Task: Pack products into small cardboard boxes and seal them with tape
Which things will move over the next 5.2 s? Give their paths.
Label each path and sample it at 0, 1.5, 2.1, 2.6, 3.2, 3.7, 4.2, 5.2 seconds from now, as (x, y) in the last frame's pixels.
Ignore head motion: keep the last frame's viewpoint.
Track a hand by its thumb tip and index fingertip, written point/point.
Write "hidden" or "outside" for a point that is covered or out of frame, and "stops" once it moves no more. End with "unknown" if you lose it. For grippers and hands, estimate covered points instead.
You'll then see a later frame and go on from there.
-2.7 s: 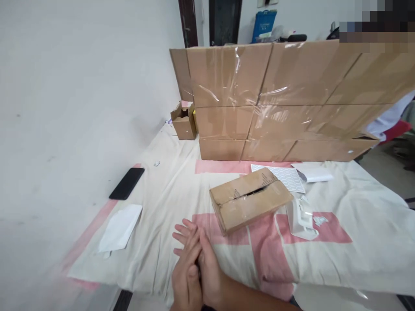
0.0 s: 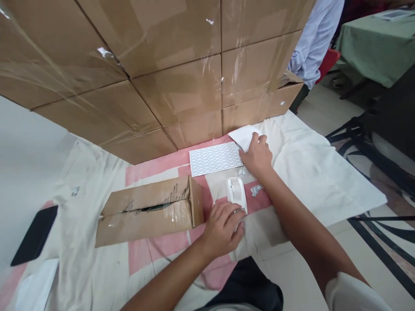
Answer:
taped small cardboard box: (150, 211) (150, 211) (150, 211) (150, 211) (150, 211) (150, 211) (158, 203) (155, 213)
full sheet of blue-edged labels: (216, 159) (216, 159) (202, 173) (211, 181) (223, 149) stops
partly used label sheet: (245, 136) (233, 144) (249, 146) stops
left hand: (240, 222)/(246, 215) (234, 174)/(238, 175) (275, 223)/(287, 228) (269, 274)/(278, 275) (203, 245)/(204, 249) (183, 250)/(183, 246) (134, 205)/(124, 184) (132, 207)/(132, 186)
right hand: (244, 150)/(253, 138) (245, 146)/(243, 156) (219, 182)/(215, 152) (220, 191)/(212, 162) (243, 146)/(243, 136) (197, 244)/(189, 243) (207, 207)/(208, 213) (197, 215)/(200, 221)

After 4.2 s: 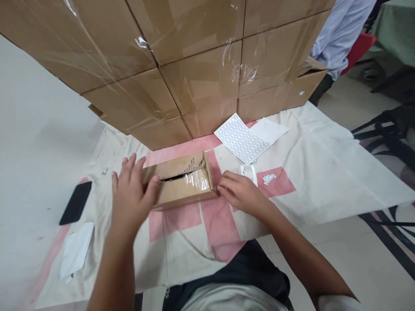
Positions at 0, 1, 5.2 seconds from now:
taped small cardboard box: (176, 181) (173, 191) hidden
left hand: (158, 179)/(150, 161) (156, 181)/(156, 165) (60, 116)/(74, 114)
right hand: (221, 187)/(221, 194) (211, 195)/(214, 201) (91, 137)/(98, 127)

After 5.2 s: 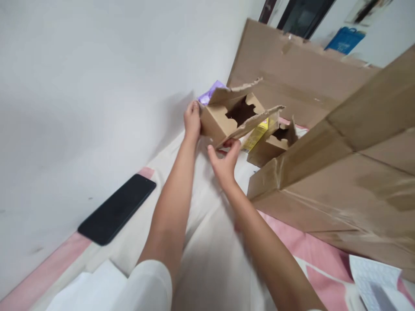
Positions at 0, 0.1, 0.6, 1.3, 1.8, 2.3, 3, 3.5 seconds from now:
small cardboard box with torn flaps: (235, 116) (244, 112) outside hidden hidden hidden hidden hidden
purple tissue pack: (211, 93) (217, 115) (259, 271) outside hidden hidden outside outside
right hand: (209, 149)/(223, 143) (191, 176)/(204, 159) unknown

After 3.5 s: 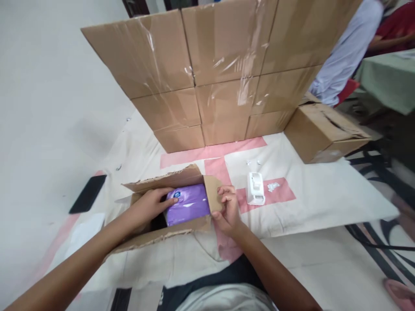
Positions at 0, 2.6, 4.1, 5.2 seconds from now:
small cardboard box with torn flaps: (170, 212) (182, 246) (185, 218) (171, 205)
purple tissue pack: (187, 205) (202, 228) (199, 214) (191, 196)
full sheet of blue-edged labels: hidden (191, 184) (198, 159) (191, 157)
partly used label sheet: hidden (178, 199) (168, 168) (169, 167)
left hand: (179, 198)/(180, 197) (164, 207)/(174, 203) (193, 159)/(196, 156) (188, 227)/(186, 194)
right hand: (213, 212)/(221, 201) (216, 226)/(223, 236) (219, 226)/(224, 222) (210, 204)/(210, 181)

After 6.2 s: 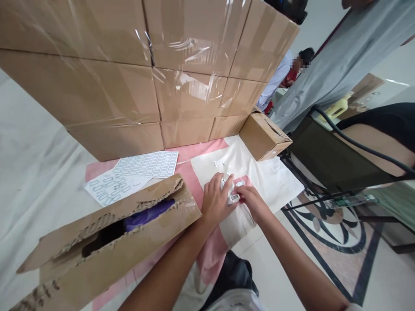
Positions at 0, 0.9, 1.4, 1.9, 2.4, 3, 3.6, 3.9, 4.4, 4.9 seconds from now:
left hand: (238, 200)/(233, 176) (237, 200)/(229, 174) (237, 197)/(227, 175) (227, 176)/(227, 177) (229, 178)/(226, 177) (230, 180)/(226, 177) (229, 179)/(226, 177) (229, 179)/(226, 176) (239, 196)/(237, 189) (223, 225)/(222, 231)
right hand: (234, 188)/(234, 195) (238, 200)/(246, 209) (239, 203)/(242, 207) (236, 200)/(238, 203) (235, 200)/(239, 206) (235, 202)/(240, 208) (235, 202)/(237, 209) (232, 204)/(237, 216) (239, 207)/(238, 214) (230, 225)/(226, 232)

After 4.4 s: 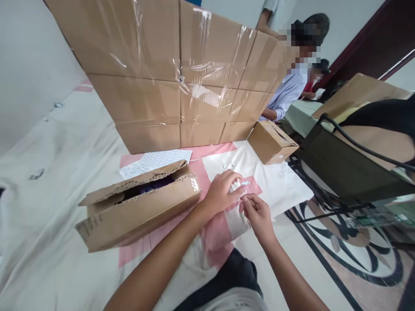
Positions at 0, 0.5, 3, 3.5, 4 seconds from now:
small cardboard box with torn flaps: (139, 206) (139, 206) (150, 195) (149, 196) (138, 199)
left hand: (243, 186)/(242, 181) (228, 202)/(227, 209) (102, 190)/(85, 202) (110, 210)/(93, 203) (108, 195)/(90, 204)
right hand: (243, 196)/(242, 204) (234, 206)/(230, 212) (182, 181)/(168, 175) (182, 182)/(169, 177) (181, 185)/(172, 179)

